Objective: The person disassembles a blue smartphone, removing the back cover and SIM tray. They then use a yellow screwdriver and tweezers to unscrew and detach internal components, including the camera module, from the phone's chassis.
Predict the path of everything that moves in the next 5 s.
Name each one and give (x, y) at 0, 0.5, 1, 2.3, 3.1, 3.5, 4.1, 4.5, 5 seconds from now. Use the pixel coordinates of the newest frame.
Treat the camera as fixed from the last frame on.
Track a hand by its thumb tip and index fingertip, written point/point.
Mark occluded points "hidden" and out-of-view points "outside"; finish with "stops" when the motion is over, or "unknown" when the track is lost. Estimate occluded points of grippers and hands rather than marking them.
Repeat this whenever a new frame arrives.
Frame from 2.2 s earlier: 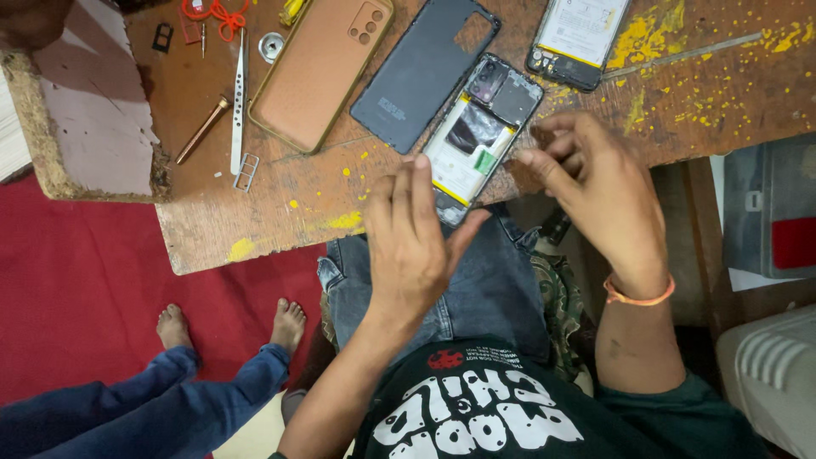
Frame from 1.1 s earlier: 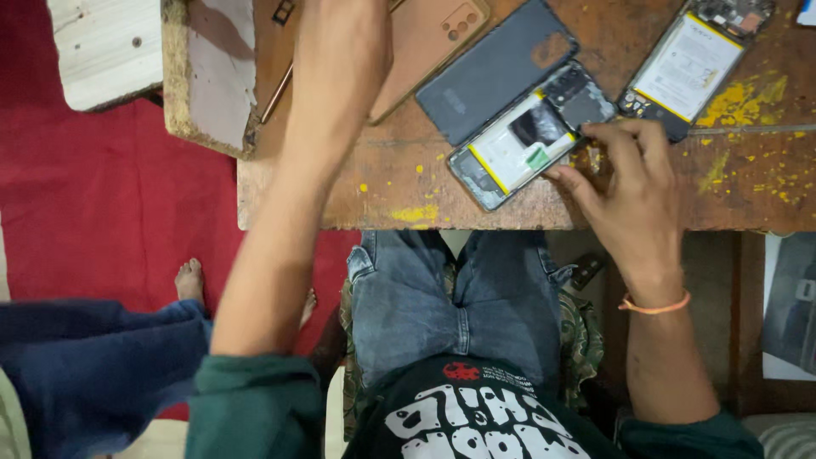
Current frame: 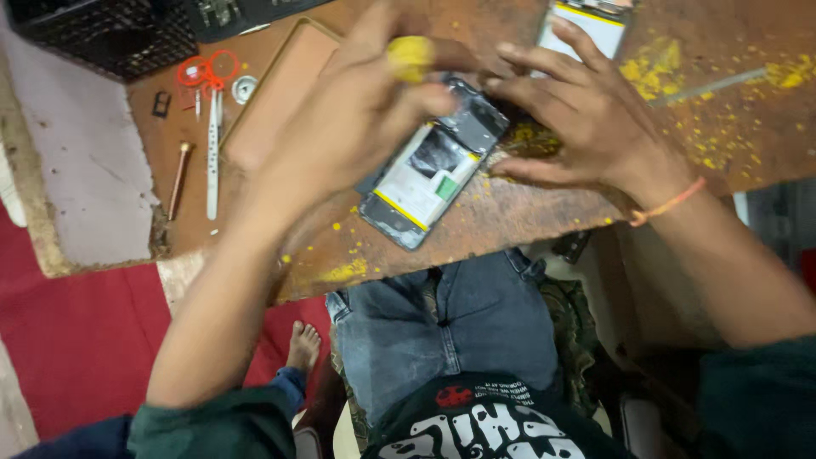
opened blue smartphone with exposed battery and green sticker: (433, 163) (433, 163) (433, 163) (433, 163) (389, 197) (391, 200) (395, 200) (422, 169) (406, 184)
yellow screwdriver: (411, 59) (422, 8) (452, 74) (485, 81) hidden hidden hidden (489, 28) (495, 41)
left hand: (455, 92)/(459, 52) (443, 59)/outside (463, 101)/outside (482, 95)/(487, 33) (525, 76)/(564, 18) (524, 68)/(556, 17) (520, 68)/(542, 28) (514, 65)/(529, 35) (511, 60)/(518, 38)
right hand: (501, 168)/(500, 77) (493, 164)/(486, 71) (504, 167)/(465, 82) (498, 152)/(459, 67) (520, 126)/(490, 83) (532, 117)/(510, 89) (518, 111)/(508, 82) (519, 115)/(510, 82) (516, 121)/(507, 85)

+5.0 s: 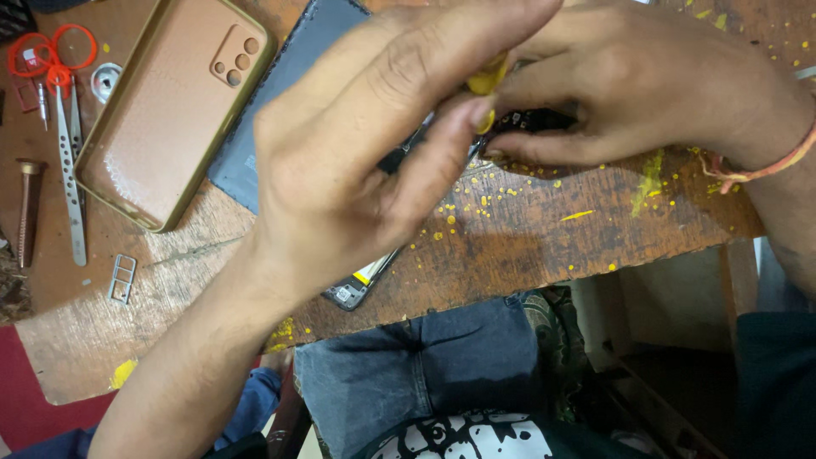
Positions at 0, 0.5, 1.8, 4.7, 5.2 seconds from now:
opened blue smartphone with exposed battery and green sticker: (376, 261) (407, 212) (408, 210) (380, 215) (380, 215)
yellow screwdriver: (485, 89) (485, 82) hidden hidden (375, 105)
left hand: (512, 122)/(524, 101) (516, 121)/(519, 113) (459, 116)/(437, 137) (23, 87)/outside (376, 103)/(303, 29)
right hand: (510, 158)/(497, 113) (503, 157)/(488, 109) (532, 144)/(517, 113) unknown

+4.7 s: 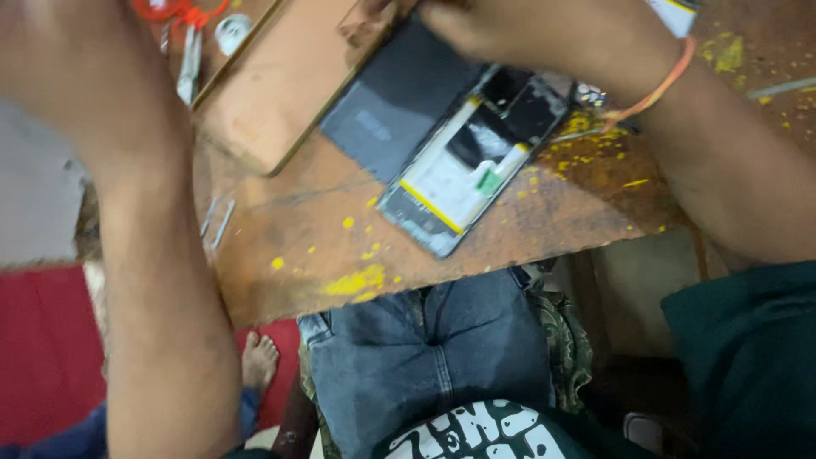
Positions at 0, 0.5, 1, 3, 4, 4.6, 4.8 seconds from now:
opened blue smartphone with exposed battery and green sticker: (474, 158) (474, 158) (474, 158) (474, 158) (474, 158) (459, 205) (458, 206)
yellow screwdriver: hidden (535, 42) (437, 27) (469, 29) (503, 60) (554, 22) (550, 18)
left hand: outside (531, 42)/outside (452, 72)/outside (460, 36)/outside (496, 79)/(503, 5) (504, 72)/outside (518, 73)/outside

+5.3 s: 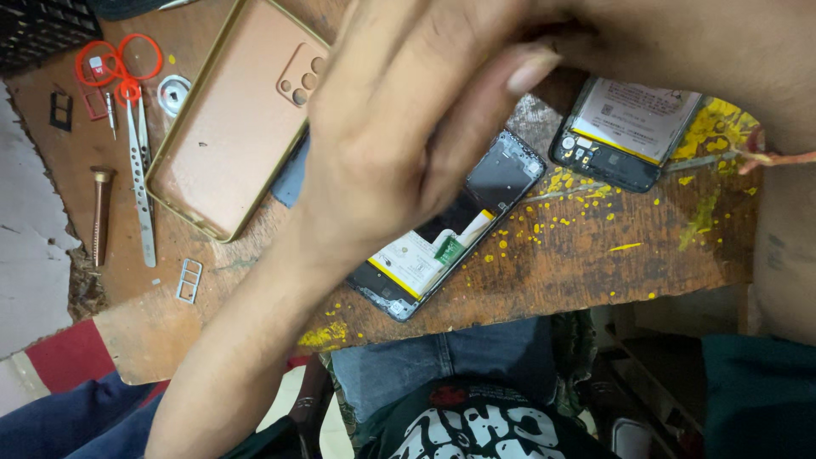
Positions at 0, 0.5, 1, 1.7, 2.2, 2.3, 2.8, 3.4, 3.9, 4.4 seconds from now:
yellow screwdriver: (491, 41) (476, 55) (526, 28) (491, 40) (466, 48) (493, 67) (490, 69) (486, 71) (486, 48) (437, 49)
left hand: (493, 95)/(499, 5) (512, 104)/(525, 17) (521, 114)/(540, 22) (495, 114)/(502, 19) (489, 110)/(493, 13) (498, 119)/(509, 21) (506, 110)/(520, 5) (498, 108)/(508, 10) (483, 93)/outside (465, 61)/outside
right hand: (526, 66)/(517, 33) (528, 62)/(509, 41) (527, 63)/(529, 40) (517, 55)/(515, 39) (520, 65)/(508, 49) (523, 60)/(522, 44) (508, 72)/(498, 55) (503, 52)/(495, 44) (508, 68)/(499, 46) (497, 92)/(472, 63)

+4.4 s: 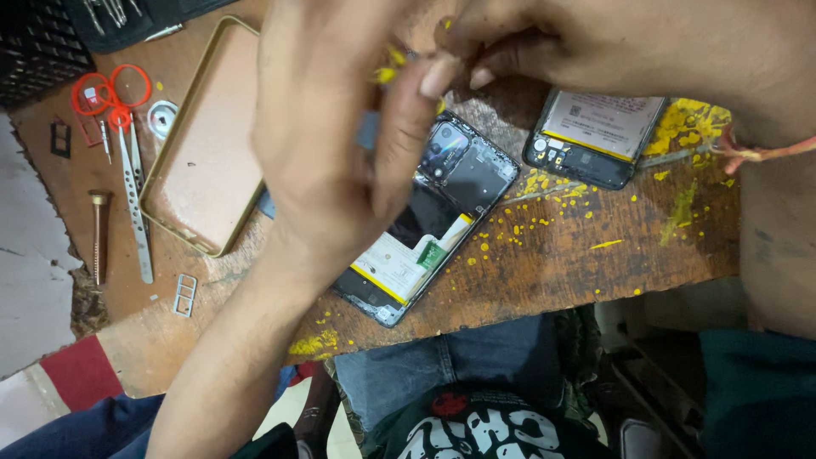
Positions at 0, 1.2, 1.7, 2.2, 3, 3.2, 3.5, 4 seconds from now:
yellow screwdriver: (395, 66) (404, 59) (423, 51) (397, 45) (401, 51) (405, 59) (384, 84) (370, 54)
left hand: (426, 75)/(386, 8) (418, 101)/(385, 18) (402, 112)/(382, 22) (407, 99)/outside (408, 99)/outside (415, 107)/(365, 18) (417, 116)/(388, 23) (390, 90)/(330, 2)
right hand: (478, 97)/(451, 69) (467, 93)/(441, 70) (471, 98)/(454, 83) (480, 104)/(446, 69) (479, 119)/(448, 71) (477, 115)/(442, 71) (464, 123)/(443, 80) (477, 120)/(448, 86)

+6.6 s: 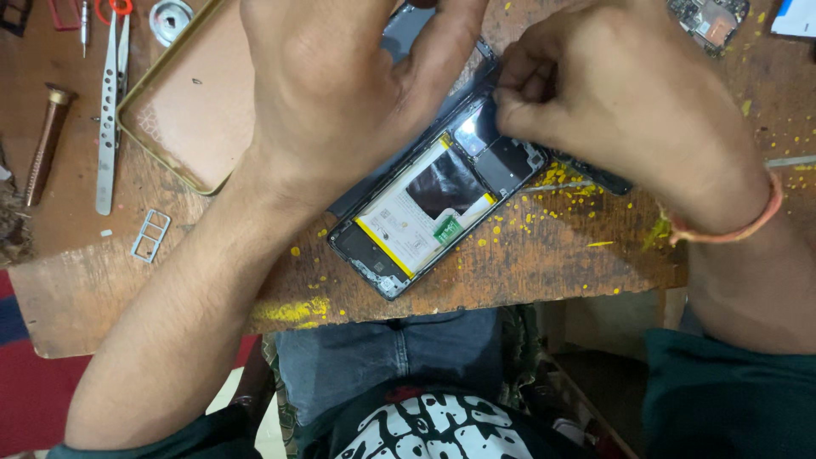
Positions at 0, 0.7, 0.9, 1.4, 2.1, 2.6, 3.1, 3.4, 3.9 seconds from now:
opened blue smartphone with exposed battery and green sticker: (440, 198) (428, 206) (444, 205) (443, 219) (448, 209) (452, 205) (448, 208) stops
yellow screwdriver: hidden hidden outside outside (499, 17) outside (456, 3) outside (462, 8)
right hand: (512, 110)/(519, 87) (508, 120)/(513, 101) (523, 120)/(515, 96) (519, 129)/(516, 108) (525, 119)/(523, 103) (532, 114)/(525, 98) (524, 115)/(519, 94) (522, 126)/(518, 101) (519, 125)/(522, 106)

